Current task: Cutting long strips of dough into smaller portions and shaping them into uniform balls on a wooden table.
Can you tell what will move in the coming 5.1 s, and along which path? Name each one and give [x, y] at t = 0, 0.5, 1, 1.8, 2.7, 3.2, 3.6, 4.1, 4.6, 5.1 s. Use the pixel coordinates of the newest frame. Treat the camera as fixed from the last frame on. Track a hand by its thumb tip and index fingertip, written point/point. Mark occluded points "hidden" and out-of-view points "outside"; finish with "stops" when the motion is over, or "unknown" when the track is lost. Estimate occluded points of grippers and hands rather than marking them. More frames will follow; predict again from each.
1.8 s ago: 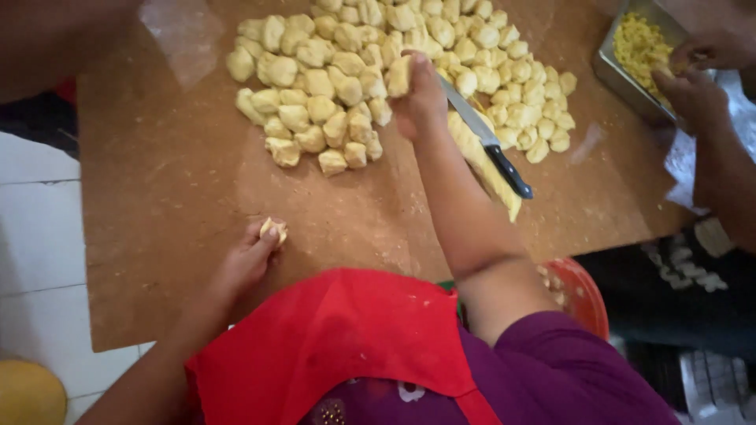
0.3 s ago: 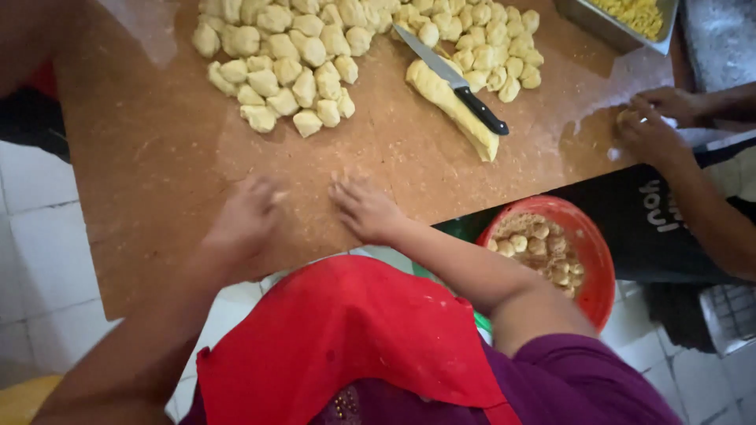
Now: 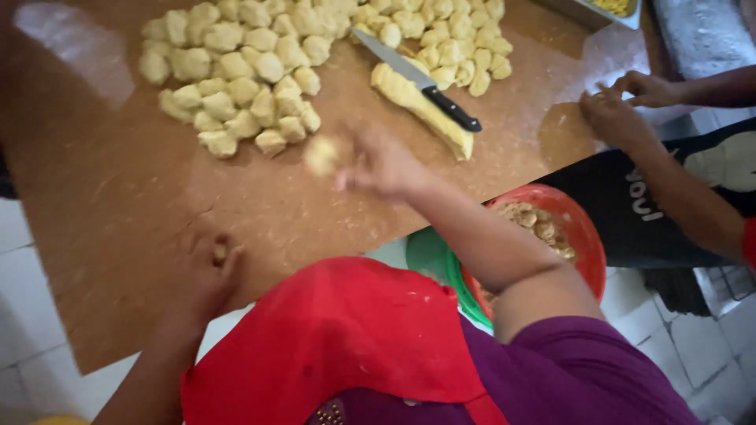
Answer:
black-handled knife: [421, 80] [421, 55] outside hidden hidden hidden hidden hidden hidden hidden
long dough strip: [421, 109] [421, 109] [421, 109] [415, 42] [287, 214] [289, 208] [324, 216] [271, 226] [295, 172] [270, 180]
left hand: [243, 249]/[223, 237] [243, 231]/[245, 221] [284, 224]/[280, 221] [283, 199]/[278, 194] [313, 241]/[310, 199] [259, 233]/[248, 203] [301, 251]/[276, 213] [180, 285]/[157, 244] [259, 178]/[235, 143] [170, 175]/[127, 148]
right hand: [338, 187]/[339, 120] [443, 113]/[454, 90] outside [412, 32]/[423, 6] [351, 232]/[347, 222] [336, 203]/[340, 177] [305, 265]/[311, 185] [321, 234]/[318, 217] [349, 143]/[356, 98] [252, 185]/[266, 115]

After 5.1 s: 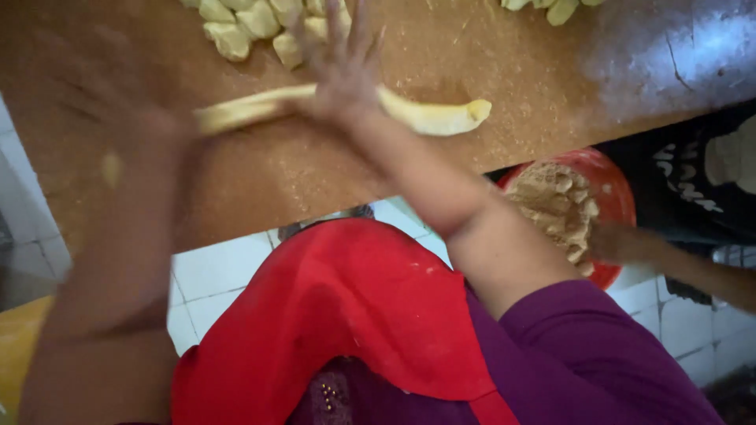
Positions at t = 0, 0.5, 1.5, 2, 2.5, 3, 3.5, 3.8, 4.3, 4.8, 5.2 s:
long dough strip: [289, 100] [282, 146] [283, 158] [243, 181] [197, 188] [219, 182] [227, 182] [231, 176] [222, 176] [220, 175] [205, 182]
small dough ball: hidden hidden hidden [411, 173] [382, 151] outside stops
small dough ball: hidden hidden hidden hidden hidden hidden [403, 153] [403, 111] outside stops
small dough ball: hidden hidden hidden hidden hidden hidden hidden hidden hidden [397, 123] [454, 33]
left hand: [172, 77]/[119, 34] [203, 163]/[119, 82] [456, 182]/[448, 170] [411, 203]/[397, 196] [331, 169]/[336, 162] [374, 181]/[370, 105] [398, 180]/[380, 177] [395, 196]/[385, 192] [379, 168]/[369, 115] [405, 156]/[392, 141] [363, 168]/[365, 150]
right hand: [268, 104]/[292, 15] [384, 111]/[396, 49] [469, 168]/[479, 142] [384, 191]/[403, 143] [368, 168]/[376, 134] [358, 176]/[352, 154] [372, 162]/[389, 149] [385, 104]/[399, 101] [369, 148]/[366, 133] [373, 116]/[385, 120] outside/[486, 7]

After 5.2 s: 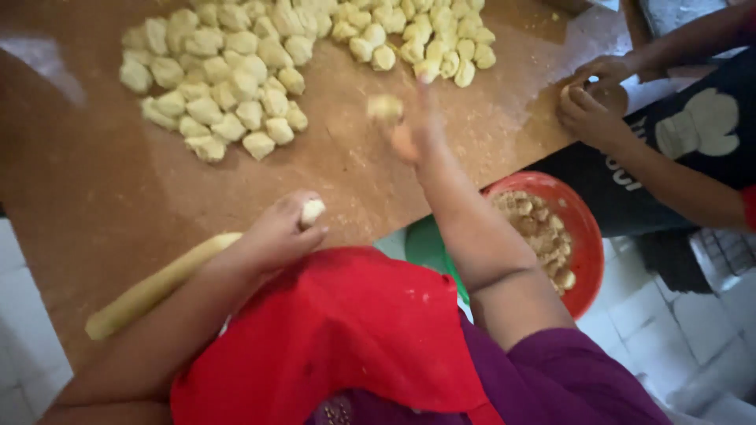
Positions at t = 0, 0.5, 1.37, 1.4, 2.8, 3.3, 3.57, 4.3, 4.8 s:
long dough strip: [198, 260] [204, 257] [151, 290] [151, 289] [141, 303] [160, 299] [169, 296] [159, 286] [144, 298]
small dough ball: [384, 109] [383, 43] stops
small dough ball: hidden hidden hidden hidden [350, 186] [313, 85] stops
small dough ball: hidden hidden hidden hidden hidden hidden hidden [341, 176] [325, 50]
left hand: [332, 222]/[332, 208] [334, 221]/[317, 221] [293, 229]/[293, 211] [293, 230]/[295, 207] [294, 227]/[290, 211] [292, 232]/[267, 184] [287, 247]/[284, 241] [330, 233]/[328, 227] [281, 233]/[265, 168]
right hand: [418, 77]/[404, 86] [328, 188]/[320, 164] [356, 196]/[347, 178] [365, 180]/[359, 163] [336, 208]/[335, 172] [270, 241]/[264, 217] [267, 219]/[261, 208] [319, 191]/[328, 161] [298, 198]/[307, 143]

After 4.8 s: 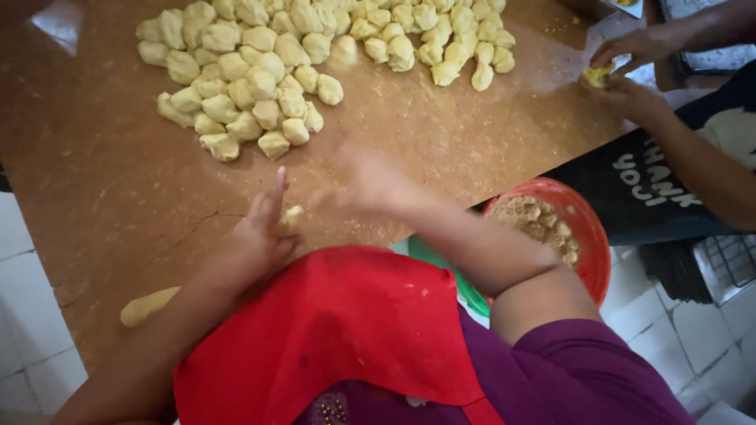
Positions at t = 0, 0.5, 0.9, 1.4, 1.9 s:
long dough strip: [159, 301] [196, 299] [175, 299] [251, 249] [189, 286]
small dough ball: hidden hidden [328, 198] [351, 191] [323, 46]
left hand: [295, 237]/[281, 170] [320, 244]/[320, 237] [337, 227]/[329, 229] [299, 227]/[291, 225] [318, 236]/[301, 174]
right hand: [316, 203]/[326, 147] [285, 247]/[285, 219] [301, 215]/[314, 191] [348, 225]/[335, 199] [330, 218]/[323, 201]

